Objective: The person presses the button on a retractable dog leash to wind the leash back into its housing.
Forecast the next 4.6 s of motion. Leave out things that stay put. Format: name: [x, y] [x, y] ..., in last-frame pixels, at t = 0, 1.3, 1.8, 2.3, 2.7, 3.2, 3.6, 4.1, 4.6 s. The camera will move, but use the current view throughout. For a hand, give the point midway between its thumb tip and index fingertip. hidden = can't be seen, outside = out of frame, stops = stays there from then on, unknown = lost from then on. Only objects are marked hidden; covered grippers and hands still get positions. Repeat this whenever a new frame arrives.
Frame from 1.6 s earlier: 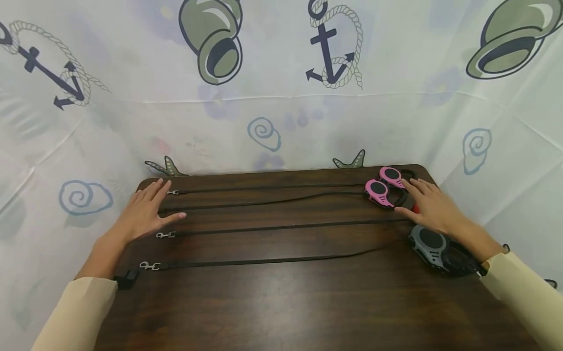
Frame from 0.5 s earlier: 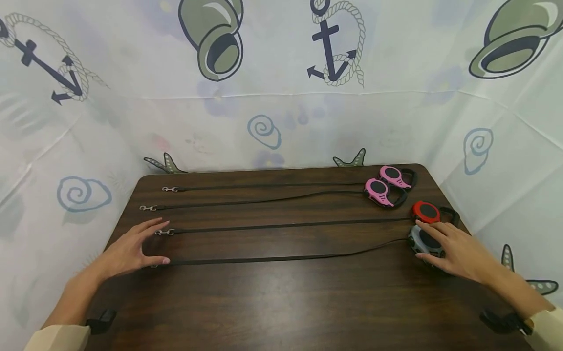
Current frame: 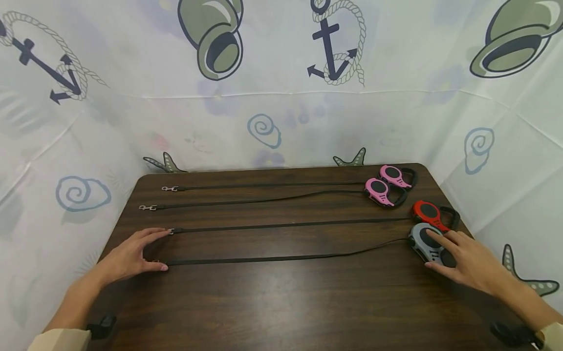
gray retractable dog leash: [432, 246] [432, 246] [431, 247] [432, 247] [433, 245] [434, 236] [433, 226] [434, 225] [440, 209]
left hand: [162, 250] [158, 263] [156, 264] [154, 261] [154, 257] [151, 246] [149, 240] [148, 231] [148, 214]
right hand: [416, 250] [425, 257] [426, 257] [428, 257] [428, 252] [429, 241] [429, 228] [435, 216] [444, 199]

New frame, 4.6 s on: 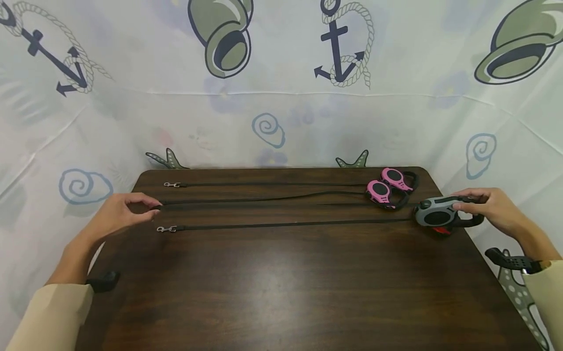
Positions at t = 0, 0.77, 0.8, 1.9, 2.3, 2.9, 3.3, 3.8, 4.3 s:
gray retractable dog leash: [443, 213] [438, 203] [438, 203] [437, 200] [432, 200] [424, 199] [419, 199] [410, 200] [405, 201]
left hand: [152, 210] [148, 200] [148, 200] [149, 201] [154, 199] [160, 197] [165, 194] [171, 193] [175, 192]
right hand: [445, 203] [442, 186] [442, 187] [441, 184] [436, 185] [427, 185] [421, 187] [412, 191] [405, 193]

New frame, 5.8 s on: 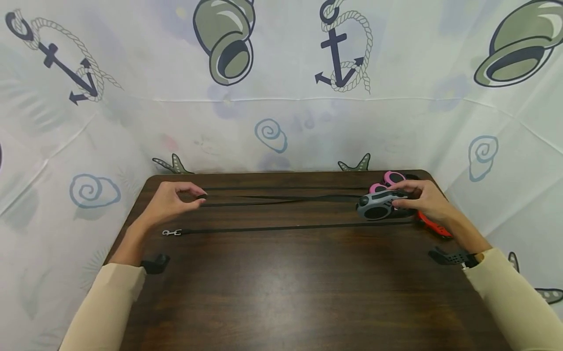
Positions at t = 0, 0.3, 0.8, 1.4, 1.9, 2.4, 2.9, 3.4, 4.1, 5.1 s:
gray retractable dog leash: [383, 206] [378, 206] [370, 208] [362, 210] [354, 211] [346, 212] [339, 214] [335, 217] [329, 219] [318, 221]
left hand: [198, 199] [200, 202] [204, 204] [213, 207] [218, 209] [227, 214] [235, 216] [243, 217] [253, 220] [269, 223]
right hand: [383, 196] [379, 197] [370, 198] [362, 201] [355, 202] [347, 204] [340, 207] [334, 209] [328, 211] [318, 213]

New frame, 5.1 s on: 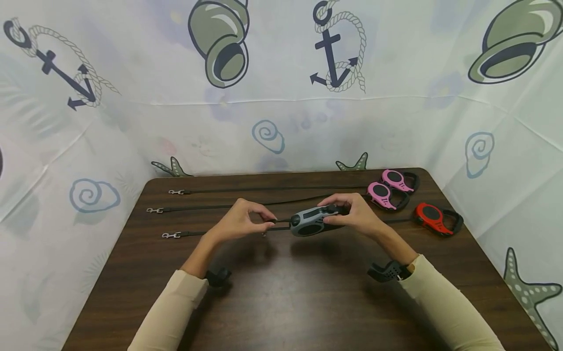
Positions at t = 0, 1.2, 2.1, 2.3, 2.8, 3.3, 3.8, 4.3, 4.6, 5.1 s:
gray retractable dog leash: [315, 220] [310, 221] [309, 223] [307, 226] [297, 241] [288, 250] [279, 253] [275, 252] stops
left hand: [267, 224] [278, 224] [279, 225] [278, 227] [273, 236] [266, 240] [256, 242] [252, 242] stops
right hand: [315, 213] [310, 212] [307, 213] [305, 215] [294, 226] [286, 231] [277, 237] stops

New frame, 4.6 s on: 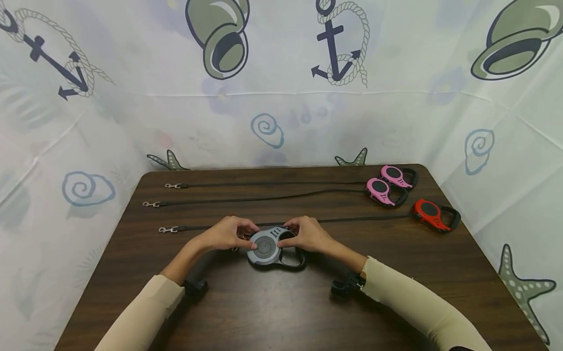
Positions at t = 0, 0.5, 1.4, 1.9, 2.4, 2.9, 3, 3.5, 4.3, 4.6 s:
left hand: [251, 240] [250, 238] [224, 223] [208, 222] [194, 221] [183, 223] [181, 223] [176, 225] [170, 230] [170, 229]
right hand: [273, 235] [274, 235] [313, 221] [342, 220] [367, 219] [389, 217] [394, 216] [412, 218] [425, 221] [425, 223]

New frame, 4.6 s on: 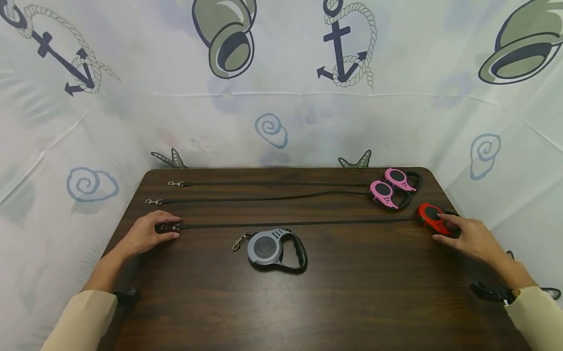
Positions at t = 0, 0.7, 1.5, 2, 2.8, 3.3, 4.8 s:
red retractable dog leash: [435, 218] [437, 219] [438, 219] [439, 218] [441, 210] [440, 216] [444, 207]
left hand: [173, 227] [175, 227] [175, 227] [173, 227] [169, 220] [162, 215] [151, 213]
right hand: [428, 227] [427, 225] [429, 224] [429, 223] [436, 210] [438, 206] unknown

